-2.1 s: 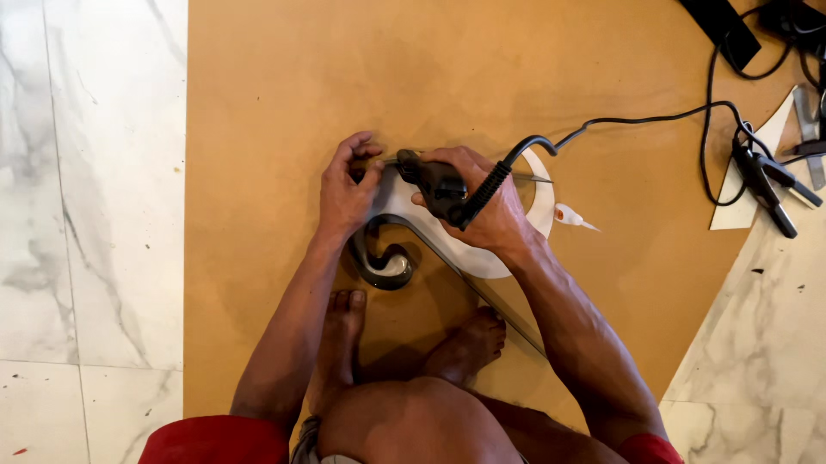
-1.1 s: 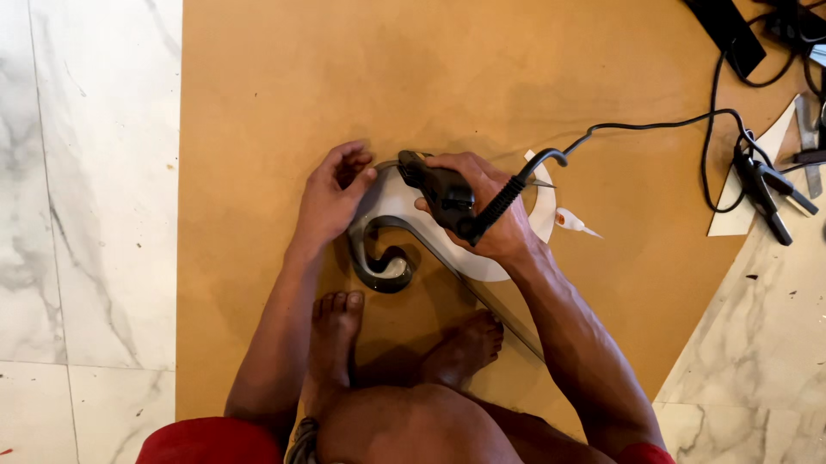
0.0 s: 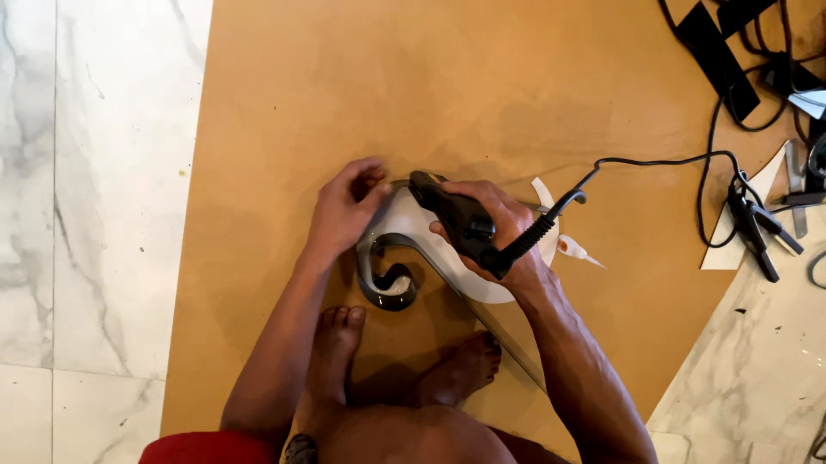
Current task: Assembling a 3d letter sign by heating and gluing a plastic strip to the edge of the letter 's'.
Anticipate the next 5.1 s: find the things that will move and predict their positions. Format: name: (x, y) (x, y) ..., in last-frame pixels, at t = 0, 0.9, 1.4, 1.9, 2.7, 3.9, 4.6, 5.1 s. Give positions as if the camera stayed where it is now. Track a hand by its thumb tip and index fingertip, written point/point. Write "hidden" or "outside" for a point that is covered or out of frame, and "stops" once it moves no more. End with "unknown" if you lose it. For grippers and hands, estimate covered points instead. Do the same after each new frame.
left hand: (391, 188)/(381, 163) (396, 184)/(390, 183) (383, 195)/(378, 187) (387, 189)/(385, 181) (399, 182)/(391, 171) (436, 251)/(407, 185) (436, 244)/(406, 181) (435, 243)/(409, 181)
right hand: (439, 225)/(444, 185) (436, 220)/(445, 185) (438, 217)/(443, 184) (436, 219)/(445, 185) (434, 219)/(445, 184) (435, 215)/(443, 183) (450, 211)/(464, 186) (450, 209)/(466, 182)

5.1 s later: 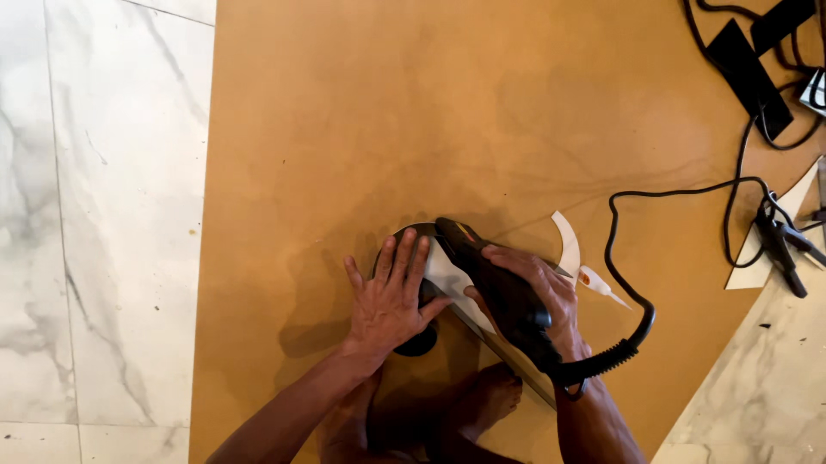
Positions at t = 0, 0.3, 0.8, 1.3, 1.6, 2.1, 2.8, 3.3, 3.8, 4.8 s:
left hand: (454, 296)/(426, 238) (453, 296)/(427, 238) (423, 238)/(432, 185) (421, 231)/(430, 185) (422, 235)/(433, 188) (422, 234)/(436, 190) (429, 239)/(439, 207) (425, 248)/(429, 197) (435, 235)/(446, 227) (425, 239)/(434, 232)

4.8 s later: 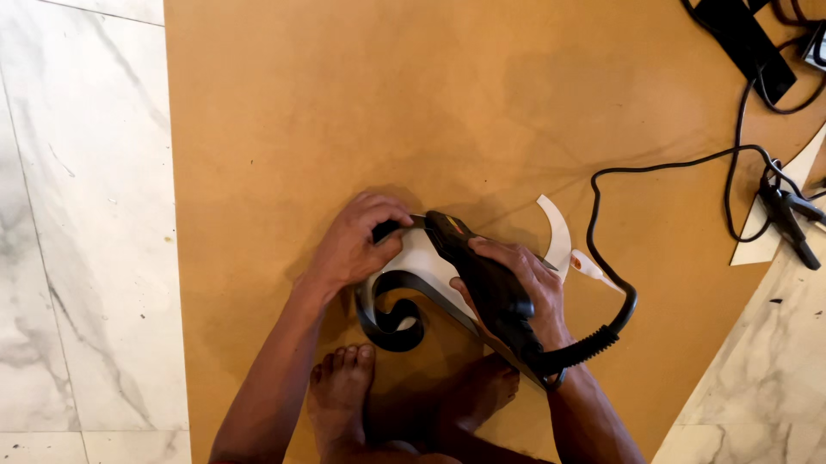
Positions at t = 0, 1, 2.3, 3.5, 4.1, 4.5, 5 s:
small white glue bottle: (587, 267) (587, 267) (587, 267) (587, 267) (589, 271) (589, 348) (478, 376)
left hand: (400, 234)/(409, 226) (392, 232)/(391, 208) (389, 231)/(391, 198) (505, 384)/(502, 356) (567, 301)/(591, 275) (580, 376)/(595, 363) (469, 385)/(476, 388)
right hand: (459, 278)/(472, 249) (463, 278)/(472, 252) (455, 278)/(478, 245) (459, 293)/(476, 246) (465, 298)/(485, 259) (457, 306)/(482, 257) (463, 293)/(485, 256)

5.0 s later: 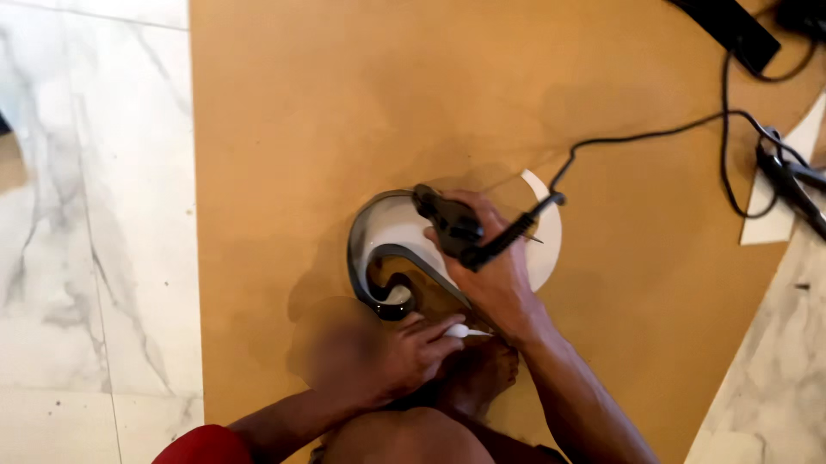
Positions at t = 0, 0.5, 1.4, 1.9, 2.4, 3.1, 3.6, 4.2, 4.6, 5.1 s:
small white glue bottle: (458, 331) (393, 273) (398, 249) (398, 242) (398, 240) (389, 266) (384, 157) stops
left hand: (452, 344)/(458, 345) (399, 286)/(392, 267) (402, 242)/(402, 243) (401, 232)/(401, 236) (401, 232)/(402, 235) (392, 273)/(395, 259) (390, 167)/(388, 148) (383, 166)/(386, 142) (383, 187)/(378, 173) (392, 186)/(382, 171)

